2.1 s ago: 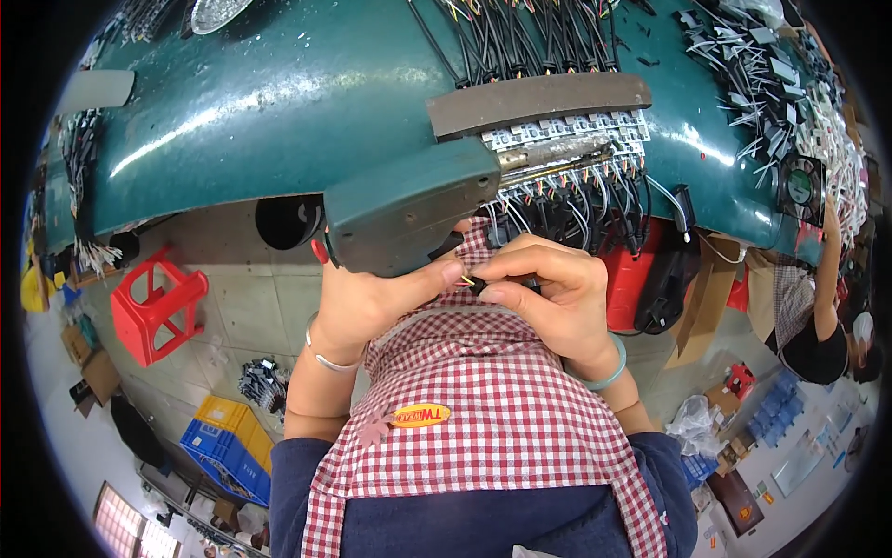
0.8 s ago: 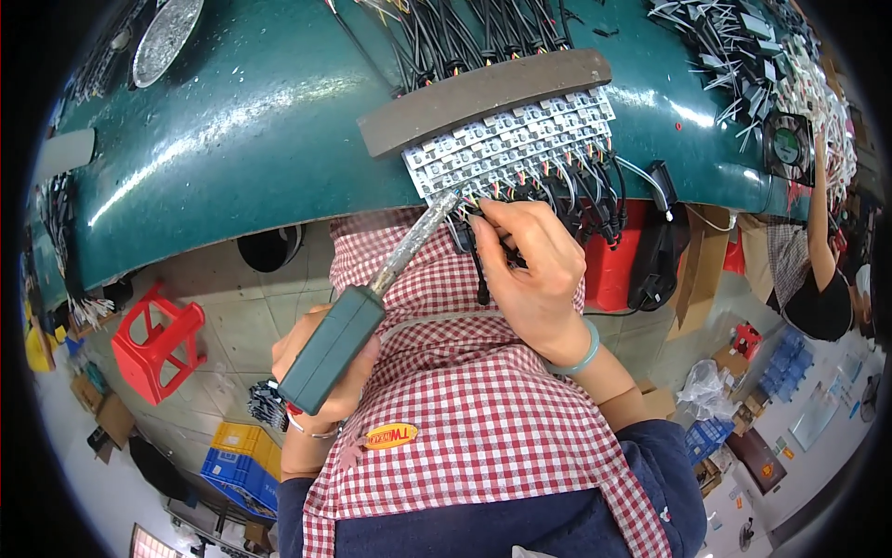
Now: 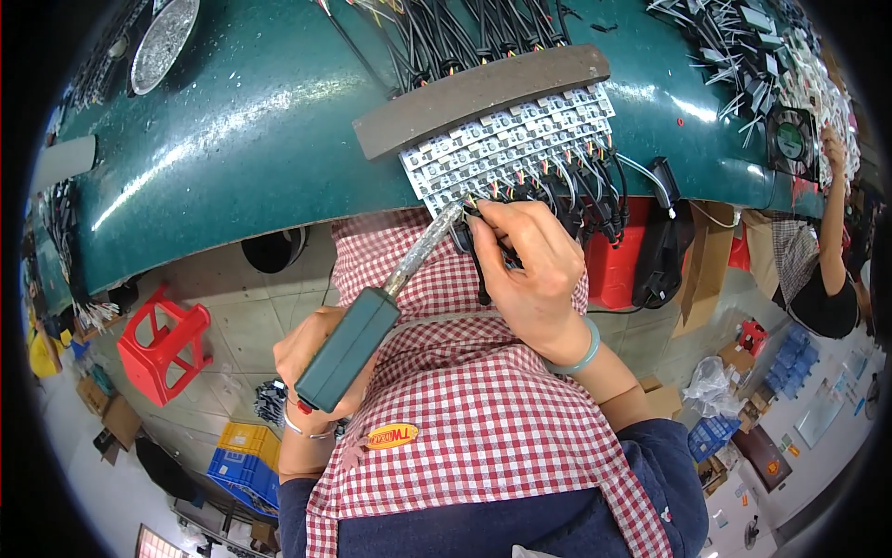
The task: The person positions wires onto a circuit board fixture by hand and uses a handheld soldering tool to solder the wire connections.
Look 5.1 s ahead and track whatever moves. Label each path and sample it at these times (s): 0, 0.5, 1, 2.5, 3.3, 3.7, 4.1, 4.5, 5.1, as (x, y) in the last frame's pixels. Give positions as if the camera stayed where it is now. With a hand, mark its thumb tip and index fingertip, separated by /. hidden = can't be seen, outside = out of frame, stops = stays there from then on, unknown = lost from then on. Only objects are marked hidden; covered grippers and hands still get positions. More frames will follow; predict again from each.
green soldering gun: (353, 343) (331, 354) (326, 349) (320, 369) (341, 355) (351, 351) (316, 375) (288, 331) (147, 269)
left hand: (373, 343)/(359, 319) (359, 346)/(349, 329) (360, 344)/(346, 322) (356, 355)/(343, 340) (363, 349)/(355, 331) (368, 347)/(354, 326) (352, 352)/(337, 343) (328, 322)/(303, 305) (187, 244)/(165, 232)
right hand: (482, 221)/(486, 205) (482, 220)/(485, 205) (481, 220)/(492, 211) (477, 218)/(483, 211) (477, 220)/(478, 205) (474, 222)/(480, 206) (473, 221)/(480, 206) (482, 235)/(485, 211) (586, 214)/(616, 179)

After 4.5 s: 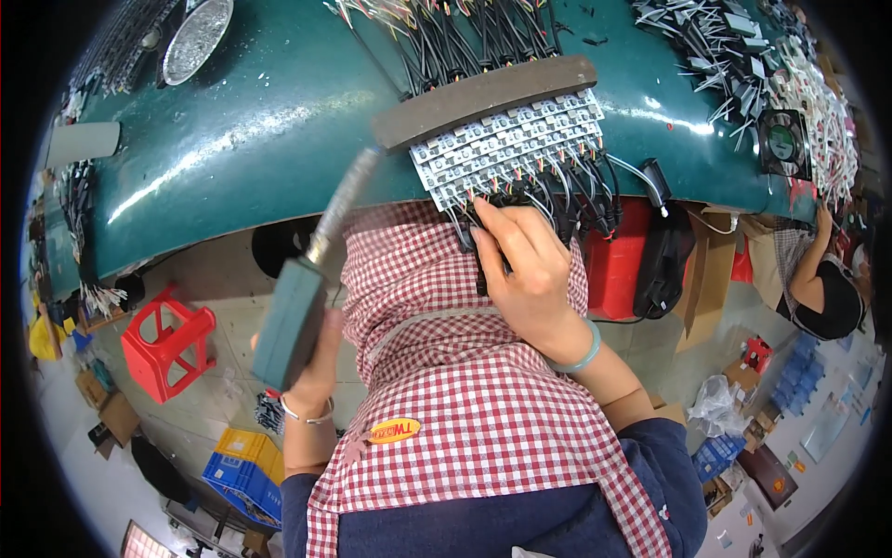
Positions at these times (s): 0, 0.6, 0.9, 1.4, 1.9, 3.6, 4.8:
green soldering gun: (293, 318) (165, 239) (193, 251) (137, 267) (194, 165) (410, 269) (428, 287)
black module with white leads: (655, 181) (655, 181) (630, 198) (596, 220) (580, 220) hidden hidden
black module with white leads: hidden hidden hidden hidden (705, 93) (578, 160) (569, 162)
left hand: (332, 312)/(310, 293) (206, 220)/(186, 208) (239, 244)/(213, 227) (167, 218)/(146, 206) (241, 163)/(216, 142) (428, 273)/(435, 245) (442, 274)/(435, 252)
right hand: (482, 231)/(484, 207) (580, 214)/(607, 179) (598, 193)/(619, 168) (618, 212)/(611, 211) (703, 90)/(708, 87) (576, 172)/(585, 153) (575, 170)/(579, 155)

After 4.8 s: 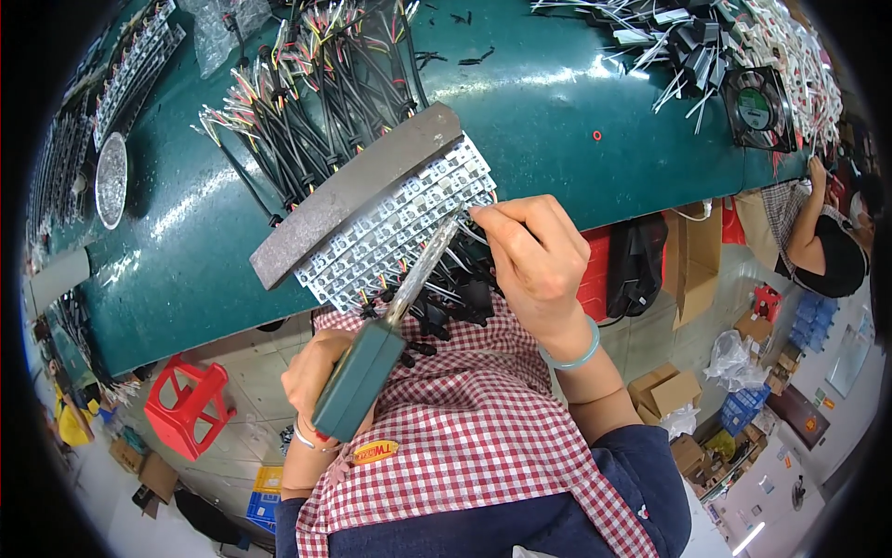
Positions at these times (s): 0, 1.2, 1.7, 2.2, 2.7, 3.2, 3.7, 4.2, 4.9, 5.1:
green soldering gun: (362, 374) (354, 370) (356, 367) (308, 380) (307, 368) (311, 373) (322, 382) (335, 380) stops
black module with white leads: (478, 219) (495, 244) (493, 247) hidden hidden hidden hidden hidden hidden hidden
black module with white leads: hidden hidden hidden hidden (634, 46) (612, 161) (547, 221) (549, 227) (558, 231) (559, 229)
left hand: (376, 357)/(361, 343) (370, 356)/(357, 333) (372, 357)/(360, 337) (351, 364)/(338, 351) (344, 352)/(330, 337) (343, 356)/(330, 342) (347, 367)/(333, 352) (353, 368)/(344, 353) (359, 365)/(351, 346) (360, 366)/(351, 346)
right hand: (490, 221)/(484, 212) (473, 227)/(480, 218) (471, 227)/(478, 222) (476, 223)/(480, 220) (645, 73)/(638, 60) (613, 67)/(615, 33) (464, 244)/(454, 233) (461, 243)/(451, 231) (471, 235)/(464, 224) (470, 238)/(462, 224)

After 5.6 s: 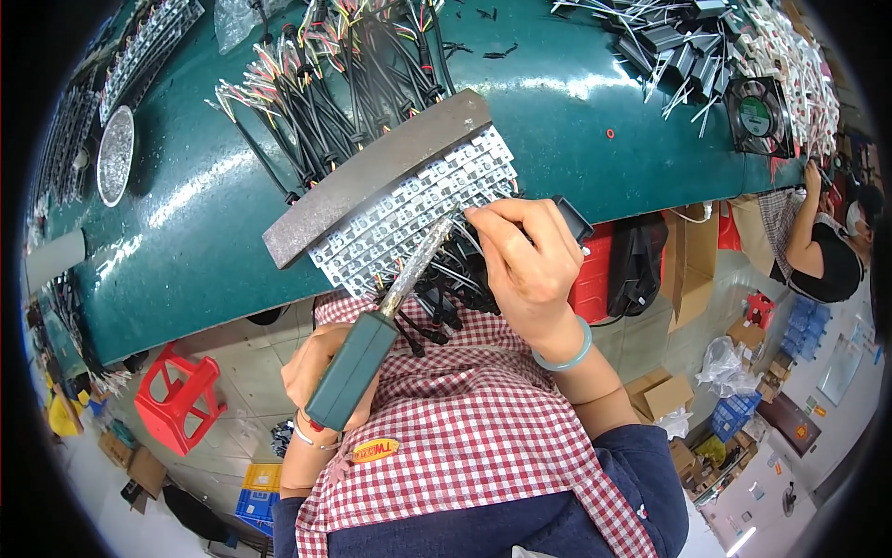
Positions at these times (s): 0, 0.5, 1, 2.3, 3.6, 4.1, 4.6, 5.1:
green soldering gun: (355, 365) (359, 366) (337, 384) (354, 366) (332, 367) (312, 363) (315, 370) (323, 376)
black module with white leads: (573, 220) (574, 220) (573, 220) (564, 220) hidden (568, 264) stops
black module with white leads: hidden hidden hidden hidden hidden (630, 33) (669, 7) (466, 238)
left hand: (370, 351)/(361, 332) (371, 352)/(356, 340) (356, 361)/(344, 346) (369, 353)/(359, 335) (359, 355)/(345, 337) (345, 352)/(326, 331) (348, 355)/(327, 335) (346, 361)/(331, 345)
right hand: (486, 227)/(479, 211) (486, 227)/(479, 211) (486, 227)/(478, 210) (469, 224)/(471, 216) (520, 278)/(520, 265) (625, 31)/(625, 21) outside (475, 233)/(462, 217)

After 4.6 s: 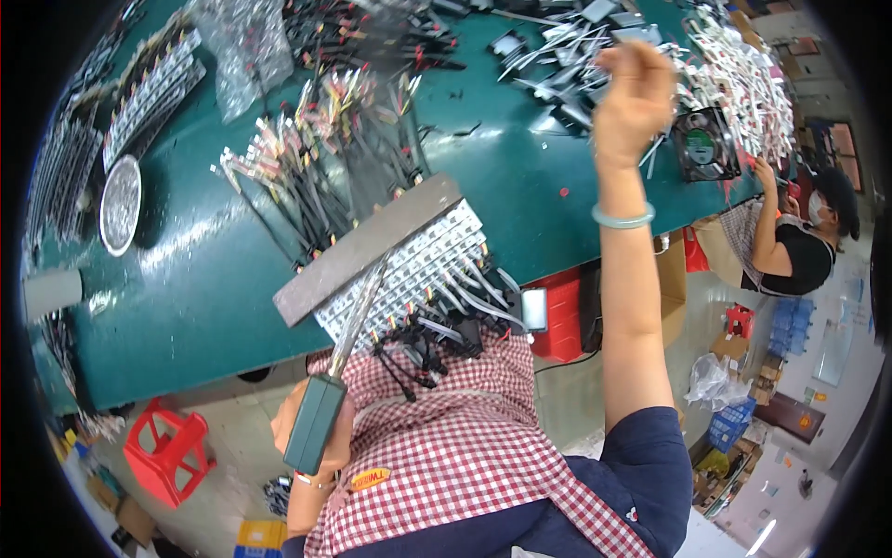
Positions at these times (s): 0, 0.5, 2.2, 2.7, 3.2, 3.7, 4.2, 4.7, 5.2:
green soldering gun: (316, 418) (325, 424) (347, 419) (336, 427) (338, 425) (345, 421) (338, 427) (324, 427) (303, 424)
black module with white leads: (613, 67) (452, 291) (440, 293) (437, 293) (455, 312) (454, 311) (453, 311) (472, 330) (490, 347)
left hand: (346, 404)/(326, 387) (345, 409)/(331, 395) (359, 410)/(347, 396) (354, 414)/(342, 398) (353, 413)/(340, 393) (359, 410)/(347, 393) (356, 414)/(345, 400) (345, 414)/(334, 399) (332, 407)/(316, 392)
right hand: (619, 49)/(620, 46) (454, 291)/(442, 280) (445, 299)/(439, 283) (445, 301)/(438, 285) (438, 292)/(435, 291) (437, 291)/(435, 289) (437, 291)/(435, 290) (452, 322)/(450, 314) (566, 184)/(560, 174)

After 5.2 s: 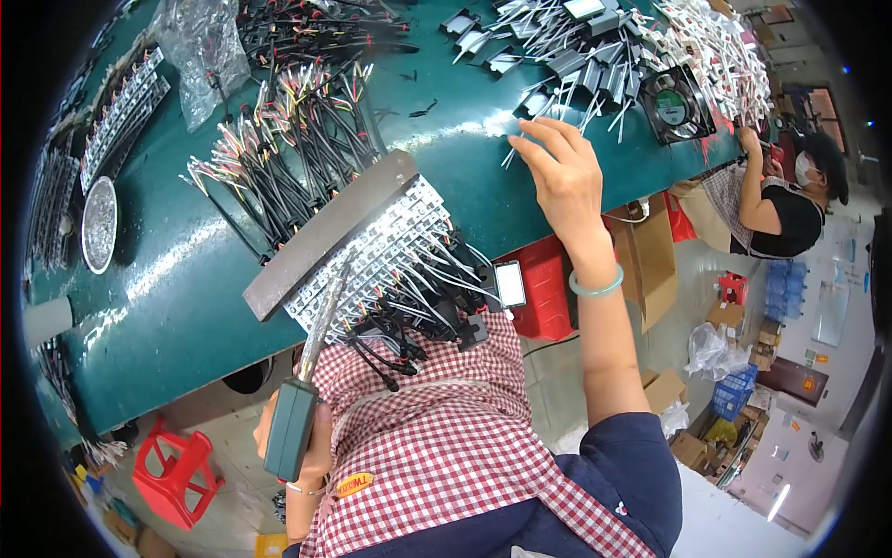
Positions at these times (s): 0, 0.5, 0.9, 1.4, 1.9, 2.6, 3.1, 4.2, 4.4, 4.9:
green soldering gun: (291, 425) (305, 429) (308, 432) (315, 431) (317, 429) (321, 427) (312, 438) (327, 429) (324, 433) (308, 437)
black module with white leads: (535, 105) (438, 260) (383, 298) (381, 298) (377, 298) (376, 298) (376, 297) (401, 311) (401, 309) (403, 301)
left hand: (319, 406)/(301, 392) (326, 407)/(311, 394) (326, 418)/(310, 405) (330, 418)/(318, 405) (336, 419)/(321, 401) (335, 419)/(322, 404) (330, 423)/(317, 412) (337, 417)/(324, 402) (336, 419)/(322, 406) (326, 419)/(313, 407)
right hand: (531, 155)/(523, 145) (451, 256)/(434, 241) (397, 296)/(384, 286) (402, 290)/(388, 284) (402, 292)/(384, 286) (401, 293)/(386, 286) (397, 291)/(383, 286) (394, 286)/(390, 282) unknown

